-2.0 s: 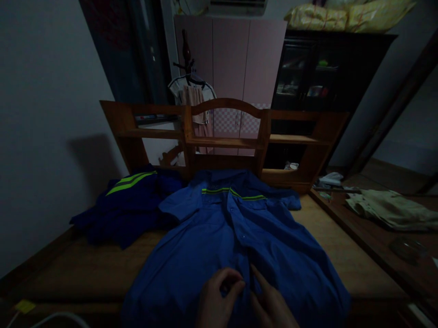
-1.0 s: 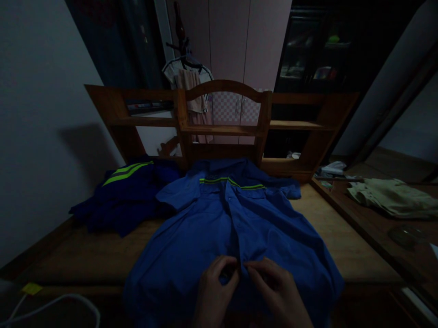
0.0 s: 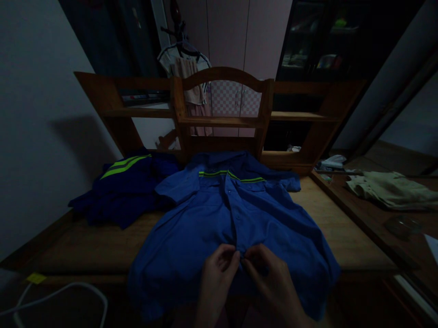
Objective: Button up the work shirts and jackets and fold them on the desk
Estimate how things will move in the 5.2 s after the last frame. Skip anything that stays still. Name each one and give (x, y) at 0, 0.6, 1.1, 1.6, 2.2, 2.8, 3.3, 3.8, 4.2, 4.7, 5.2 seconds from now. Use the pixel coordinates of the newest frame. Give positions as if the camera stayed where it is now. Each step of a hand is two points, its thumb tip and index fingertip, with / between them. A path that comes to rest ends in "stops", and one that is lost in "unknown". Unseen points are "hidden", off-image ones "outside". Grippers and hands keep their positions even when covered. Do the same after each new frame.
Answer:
light blue work shirt with neon stripe: (233, 230) (233, 231) (234, 230) (233, 229) (234, 228) (236, 232) (244, 227) (234, 209) stops
left hand: (241, 252)/(240, 253) (240, 255)/(235, 250) (241, 257)/(237, 251) (244, 260)/(238, 248) (240, 253)/(239, 245) (179, 227)/(160, 217) (168, 200)/(164, 200) (198, 200)/(196, 189) (244, 231)/(248, 227) (232, 223)/(233, 221) (244, 229)/(246, 229)
right hand: (247, 261)/(246, 261) (249, 259)/(247, 261) (250, 256)/(246, 260) (247, 251)/(248, 253) (253, 246)/(249, 239) (319, 240)/(320, 238) (323, 193)/(322, 187) (287, 205)/(281, 196) (262, 226)/(255, 222) (255, 229)/(248, 221) (258, 217)/(258, 218)

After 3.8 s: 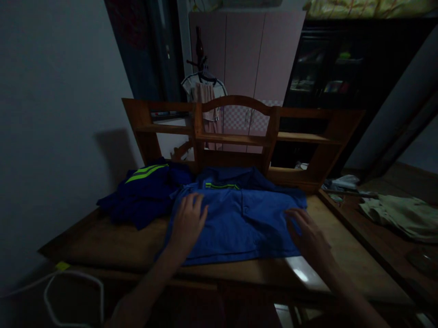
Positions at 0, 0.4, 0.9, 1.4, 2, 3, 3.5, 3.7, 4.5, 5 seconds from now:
left hand: (209, 207)/(207, 198) (248, 242)/(252, 238) (237, 232)/(238, 230) (248, 239)/(250, 240) (251, 245)/(253, 243) (251, 243)/(253, 240) (252, 238)/(254, 238) (254, 239)/(252, 238) (254, 240)/(250, 237) (253, 242)/(250, 235)
right hand: (289, 219)/(285, 211) (266, 238)/(259, 234) (259, 241)/(252, 232) (262, 229)/(262, 230) (263, 241)/(262, 240) (261, 243)/(258, 242) (260, 245)/(258, 242) (260, 246)/(256, 243) (260, 243)/(259, 241) (259, 241)/(258, 241)

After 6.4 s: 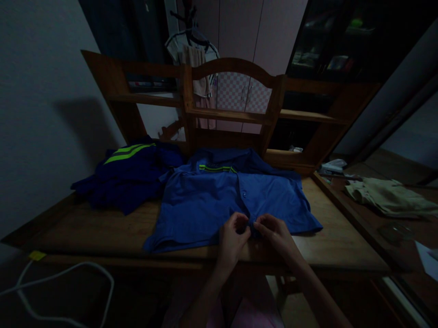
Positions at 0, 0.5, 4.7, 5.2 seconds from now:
light blue work shirt with neon stripe: (233, 200) (234, 200) hidden (252, 221)

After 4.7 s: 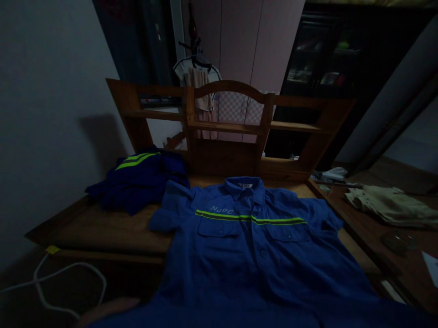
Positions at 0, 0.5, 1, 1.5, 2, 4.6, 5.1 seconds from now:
light blue work shirt with neon stripe: hidden (246, 221) (248, 220) (251, 222) (253, 222) (203, 222) (203, 224)

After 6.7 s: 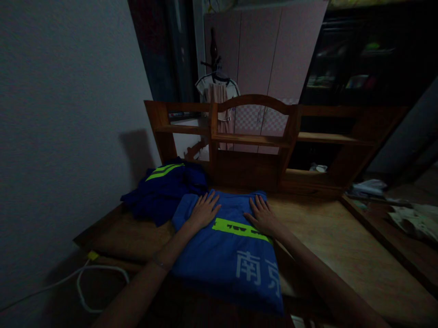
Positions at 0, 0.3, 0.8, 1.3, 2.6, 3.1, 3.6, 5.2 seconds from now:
left hand: (229, 208)/(227, 199) (235, 240)/(237, 221) (206, 261)/(204, 238) (187, 286)/(179, 282) (205, 279)/(201, 276) (207, 243)/(207, 243) (218, 207)/(218, 210) (182, 226)/(176, 207)
right hand: (245, 215)/(250, 200) (244, 270)/(241, 235) (252, 273)/(247, 243) (250, 304)/(240, 274) (275, 295)/(268, 267) (270, 295)/(256, 269) (273, 285)/(260, 253) (245, 206)/(256, 195)

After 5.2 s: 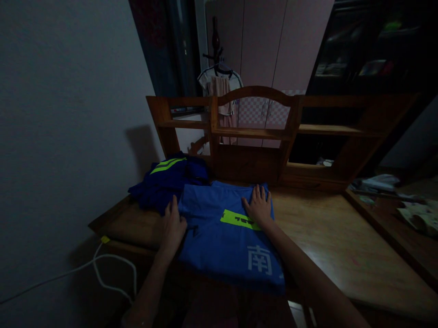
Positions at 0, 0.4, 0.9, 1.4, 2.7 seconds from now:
left hand: (183, 215)/(178, 198) (232, 216)/(229, 202) (223, 221)/(213, 205) (231, 198)/(231, 189) (235, 240)/(237, 220)
right hand: (244, 199)/(255, 188) (245, 202)/(255, 191) (251, 253)/(261, 226) (245, 199)/(247, 189) (245, 236)/(242, 219)

